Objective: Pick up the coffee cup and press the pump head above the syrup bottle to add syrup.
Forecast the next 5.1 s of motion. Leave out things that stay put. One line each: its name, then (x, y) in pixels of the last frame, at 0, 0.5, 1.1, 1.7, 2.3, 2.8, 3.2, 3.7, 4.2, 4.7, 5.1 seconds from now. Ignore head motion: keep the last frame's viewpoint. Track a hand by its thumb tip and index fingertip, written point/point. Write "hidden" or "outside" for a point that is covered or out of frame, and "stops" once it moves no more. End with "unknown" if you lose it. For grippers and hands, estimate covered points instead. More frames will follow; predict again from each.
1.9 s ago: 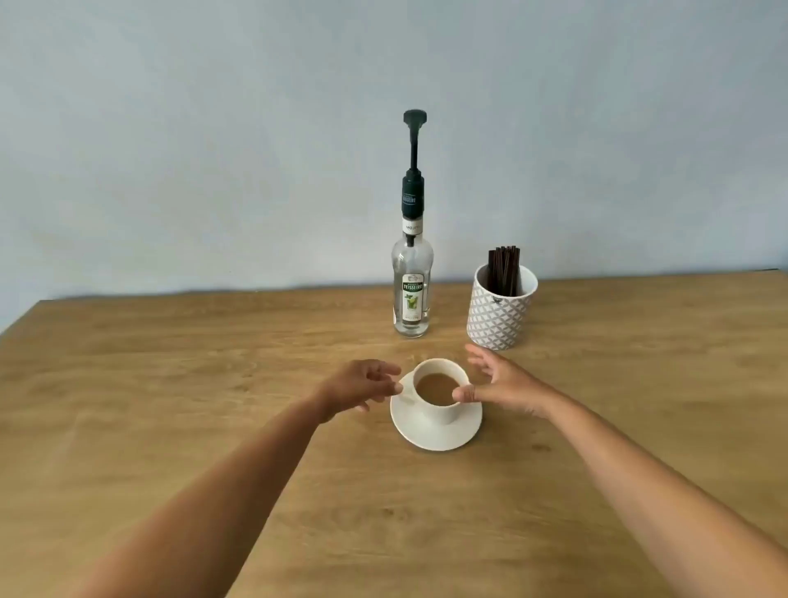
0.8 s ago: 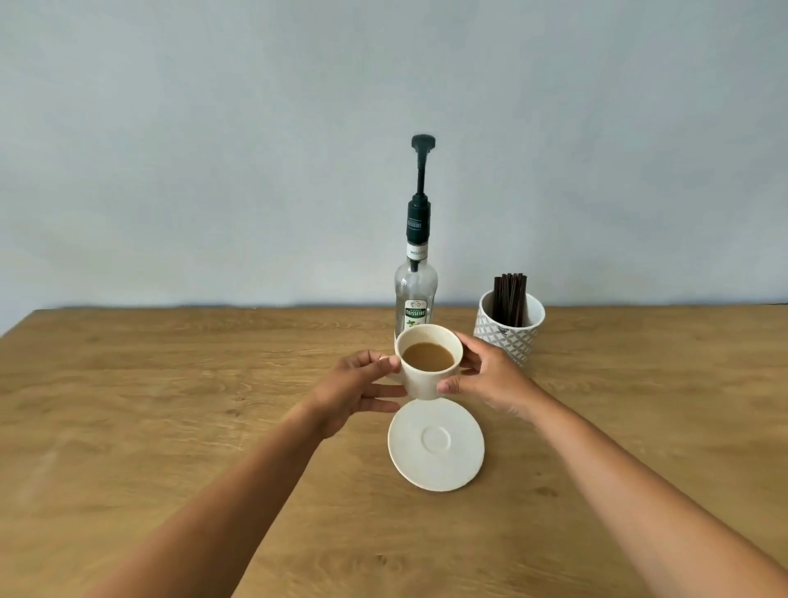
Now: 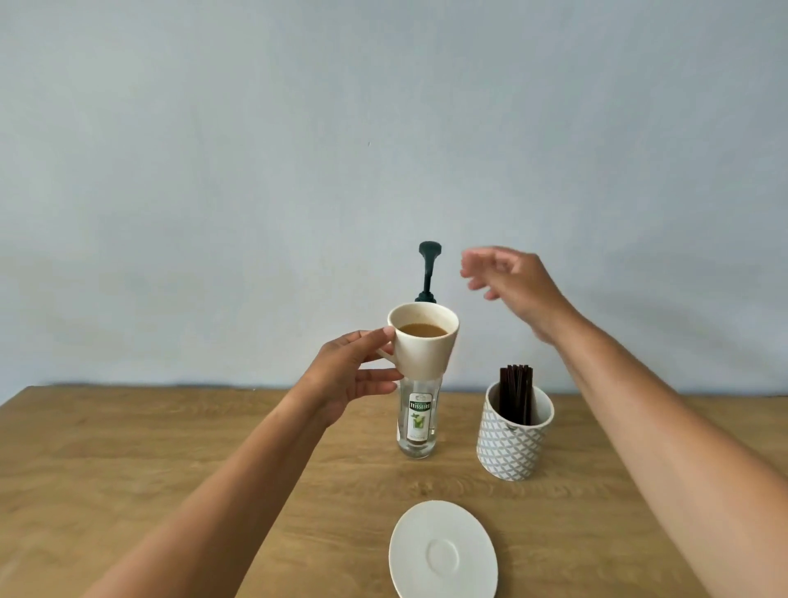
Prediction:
white coffee cup: (422, 340) (426, 322) (426, 318) (433, 318) (428, 316) stops
dark green syrup pump head: (430, 252) (430, 258) (433, 267) (433, 269) (431, 265) (429, 269) (431, 264) (429, 271) (428, 264) (428, 269) (430, 257)
left hand: (393, 330)/(396, 342) (396, 309)/(399, 324) (395, 304)/(400, 319) (402, 302)/(407, 317) (396, 302)/(402, 317) stops
right hand: (461, 261)/(460, 259) (375, 221)/(408, 238) (378, 250)/(392, 255) (384, 254)/(395, 258) (372, 242)/(391, 260) (379, 249)/(391, 257) (376, 246)/(391, 254) (381, 254)/(393, 261) (370, 241)/(388, 259) (376, 250)/(391, 263) (366, 241)/(387, 255)

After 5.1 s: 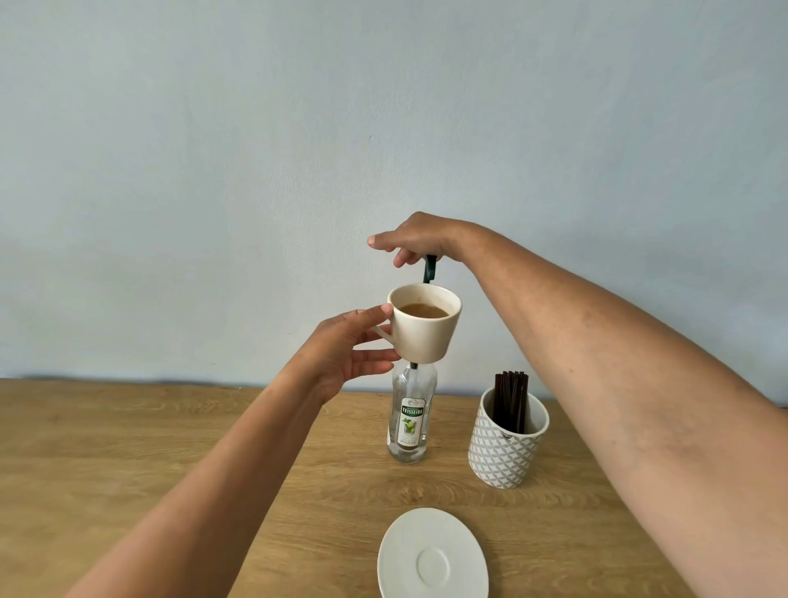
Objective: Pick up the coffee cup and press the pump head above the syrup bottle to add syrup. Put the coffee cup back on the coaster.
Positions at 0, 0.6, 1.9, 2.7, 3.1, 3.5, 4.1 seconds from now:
white coffee cup: (424, 323) (426, 324) (421, 327) (428, 443) (430, 517) (429, 547) (434, 547)
dark green syrup pump head: (431, 260) (429, 277) (430, 255) stops
left hand: (391, 307)/(396, 320) (393, 307)/(399, 320) (387, 312)/(394, 325) (396, 440)/(392, 440) (401, 520)/(390, 522) (398, 546)/(392, 551) (402, 557)/(395, 543)
right hand: (366, 240)/(385, 255) (368, 245)/(389, 256) (394, 203)/(398, 231) (459, 477)/(442, 433) (443, 569)/(442, 498) outside/(440, 529) (480, 526)/(470, 482)

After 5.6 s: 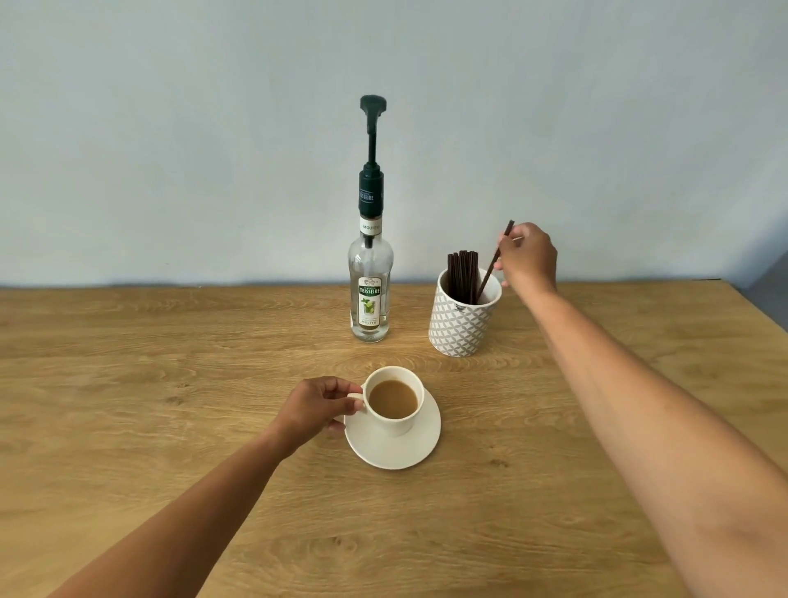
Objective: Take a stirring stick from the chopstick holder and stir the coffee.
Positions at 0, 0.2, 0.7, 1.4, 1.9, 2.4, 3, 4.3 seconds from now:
dark brown stirring stick: (494, 261) (484, 258) (404, 390) (412, 393) (413, 383) (401, 385) (395, 392) (402, 389)
right hand: (505, 238)/(504, 241) (513, 228)/(512, 232) (402, 385)/(399, 377) (406, 389)/(404, 391) (410, 380)/(406, 383) (397, 385)/(394, 387) (390, 390)/(386, 389) (395, 387)/(389, 387)

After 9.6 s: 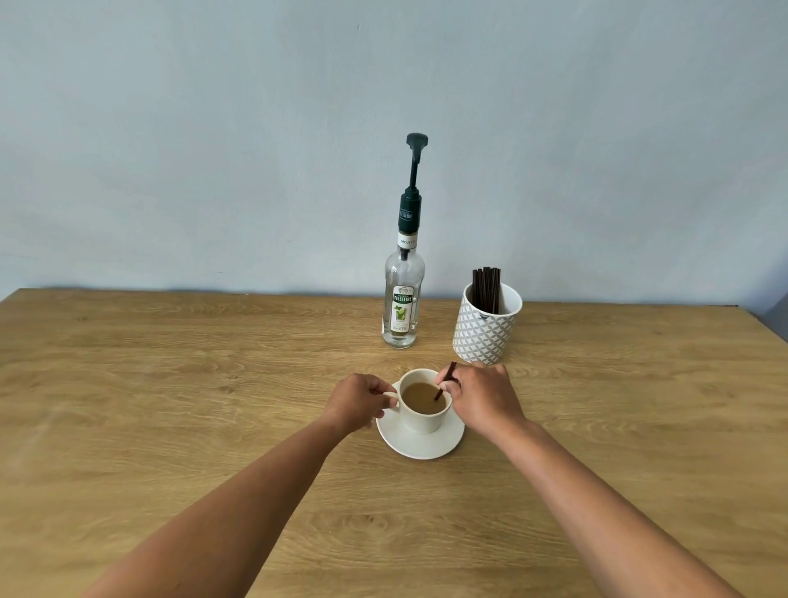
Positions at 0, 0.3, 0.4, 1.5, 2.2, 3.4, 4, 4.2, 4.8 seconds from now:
dark brown stirring stick: (445, 382) (430, 388) (433, 384) (426, 385) (437, 379) (432, 383) (431, 382) (442, 384) (442, 382)
right hand: (442, 378)/(435, 380) (428, 383)/(420, 384) (431, 380)/(424, 382) (424, 382)/(417, 380) (434, 374)/(426, 375) (431, 377)/(422, 380) (429, 378)/(422, 380) (439, 379)/(433, 382) (440, 375)/(432, 378)

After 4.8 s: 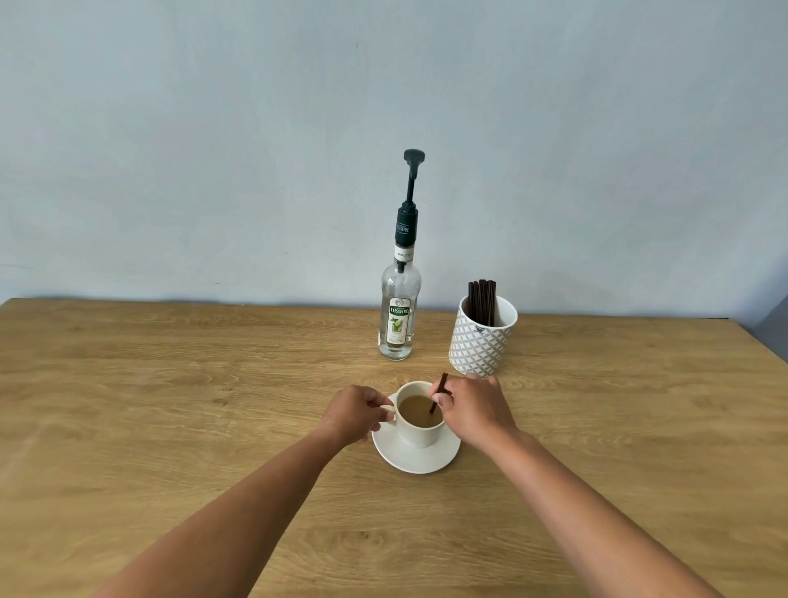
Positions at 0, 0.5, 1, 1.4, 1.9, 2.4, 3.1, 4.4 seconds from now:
right hand: (436, 388)/(429, 391) (432, 389)/(424, 392) (436, 390)/(429, 393) (435, 392)/(428, 393) (427, 396)/(418, 395) (423, 397)/(415, 398) (425, 394)/(416, 395) (432, 393)/(423, 395)

